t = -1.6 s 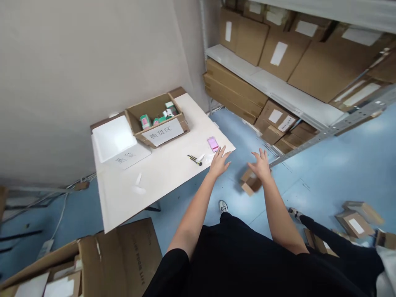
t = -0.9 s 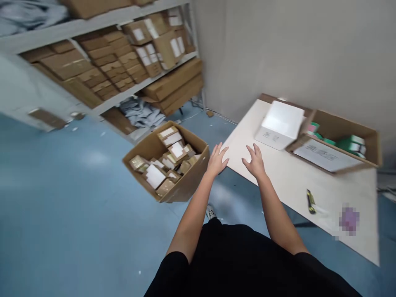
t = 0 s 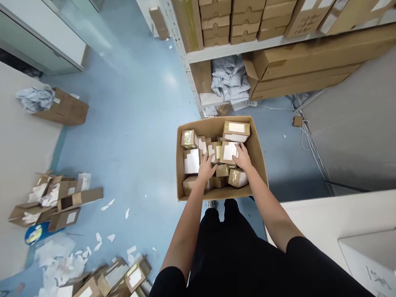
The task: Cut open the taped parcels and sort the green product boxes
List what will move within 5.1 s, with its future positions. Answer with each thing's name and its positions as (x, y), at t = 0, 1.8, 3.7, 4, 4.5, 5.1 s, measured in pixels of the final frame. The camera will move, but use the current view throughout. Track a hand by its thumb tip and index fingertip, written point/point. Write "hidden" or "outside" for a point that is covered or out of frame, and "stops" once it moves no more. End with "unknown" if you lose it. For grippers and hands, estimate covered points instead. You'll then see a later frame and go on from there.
taped parcel with white labels: (236, 130) (236, 130) (230, 168) (226, 177) stops
left hand: (216, 165)/(214, 154) (217, 185)/(216, 178) (226, 161)/(228, 153) (230, 171)/(230, 164) (200, 144)/(194, 138) (196, 146)/(189, 138)
right hand: (232, 157)/(234, 145) (220, 178)/(220, 175) (234, 180)/(237, 180) (235, 175)/(235, 169) (214, 148)/(215, 139) (193, 146)/(196, 135)

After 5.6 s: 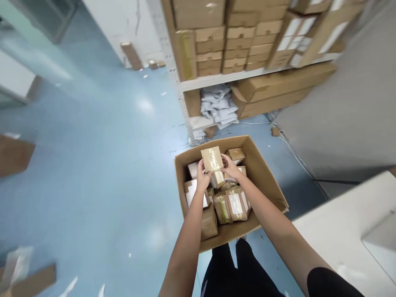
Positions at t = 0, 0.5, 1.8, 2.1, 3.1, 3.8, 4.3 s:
small taped cardboard parcel: (212, 161) (332, 204) outside outside outside outside outside
left hand: (213, 170)/(203, 158) (340, 226)/(330, 194) outside outside outside outside outside
right hand: (218, 170)/(218, 154) (345, 234)/(358, 213) outside outside outside outside outside

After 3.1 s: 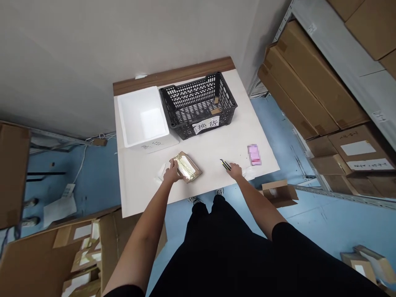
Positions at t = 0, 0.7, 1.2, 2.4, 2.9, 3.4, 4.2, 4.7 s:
yellow and black utility knife: (226, 166) (186, 163) (184, 164) (193, 173) (207, 176) (206, 164) (204, 170) (209, 172)
left hand: (186, 178)/(177, 160) (190, 177)/(181, 161) (190, 177)/(182, 161) (188, 178)/(180, 160) (190, 177)/(179, 161) (190, 181)/(181, 171) (192, 181)/(192, 169) (192, 181)/(192, 169)
right hand: (229, 171)/(230, 166) (185, 166)/(184, 158) (185, 166)/(183, 160) (194, 181)/(193, 174) (204, 177)/(203, 169) (200, 168)/(205, 160) (203, 172)/(203, 172) (202, 169)/(207, 173)

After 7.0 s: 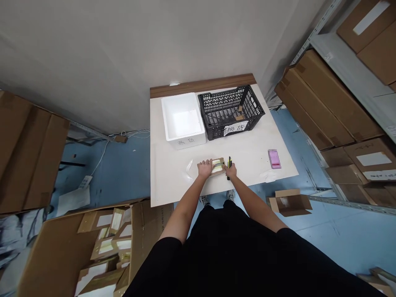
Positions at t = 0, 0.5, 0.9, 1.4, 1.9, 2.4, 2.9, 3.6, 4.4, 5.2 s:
yellow and black utility knife: (230, 167) (221, 169) (223, 154) (229, 161) (230, 169) (231, 169) (232, 172) (230, 167) (235, 171) (232, 171)
left hand: (215, 165)/(212, 159) (207, 167)/(199, 164) (208, 174)/(206, 169) (216, 175)/(215, 168) (219, 174)/(216, 166) (219, 174)/(216, 166) (219, 174)/(216, 166) (219, 175)/(216, 165) (220, 174)/(217, 165) (216, 167)/(214, 158)
right hand: (223, 165)/(228, 165) (215, 169)/(220, 167) (217, 159)/(222, 155) (223, 163)/(228, 162) (226, 167)/(228, 168) (227, 167)/(228, 168) (228, 169)/(230, 170) (224, 163)/(228, 165) (228, 172)/(232, 173) (227, 166)/(230, 169)

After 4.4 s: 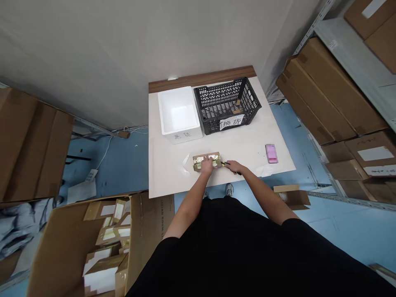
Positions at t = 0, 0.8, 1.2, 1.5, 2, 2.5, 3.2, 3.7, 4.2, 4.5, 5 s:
small taped cardboard parcel: (207, 162) (207, 161) (208, 161) (208, 162) (212, 168) (201, 165) (202, 162) stops
yellow and black utility knife: (230, 166) (227, 165) (229, 168) (225, 166) (225, 168) (214, 166) (211, 162) (203, 157) (203, 157) (205, 158) (213, 166)
left hand: (215, 168)/(212, 160) (211, 161)/(209, 153) (211, 158)/(210, 153) (211, 162)/(209, 155) (208, 168)/(207, 165) (200, 169)/(195, 163) (204, 168)/(197, 155) stops
right hand: (223, 166)/(227, 167) (222, 161)/(225, 164) (224, 163)/(227, 166) (218, 163)/(224, 164) (220, 163)/(222, 164) (210, 162)/(212, 163) (205, 160)/(207, 159) (203, 159)/(203, 155) (202, 159)/(203, 155) (202, 161)/(203, 157) (207, 168)/(210, 165)

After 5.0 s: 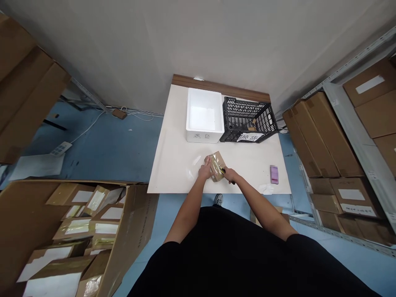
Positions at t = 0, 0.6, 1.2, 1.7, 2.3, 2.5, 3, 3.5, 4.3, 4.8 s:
yellow and black utility knife: (226, 173) (237, 179) (233, 160) (235, 169) (235, 170) (235, 169) (234, 171) (239, 172) (238, 174) (233, 175)
left hand: (216, 174)/(211, 158) (220, 171)/(210, 157) (219, 176)/(214, 167) (219, 173)/(216, 165) (219, 173)/(216, 165) (219, 173)/(216, 165) (219, 173)/(217, 165) (220, 173)/(218, 165) (220, 173)/(218, 165) (217, 167)/(214, 159)
right hand: (220, 174)/(222, 171) (232, 180)/(235, 177) (229, 162)/(232, 159) (234, 168)/(233, 168) (235, 169)/(233, 168) (234, 169)/(233, 168) (232, 170)/(232, 170) (235, 174)/(236, 173) (235, 172)/(236, 173) (229, 172)/(233, 172)

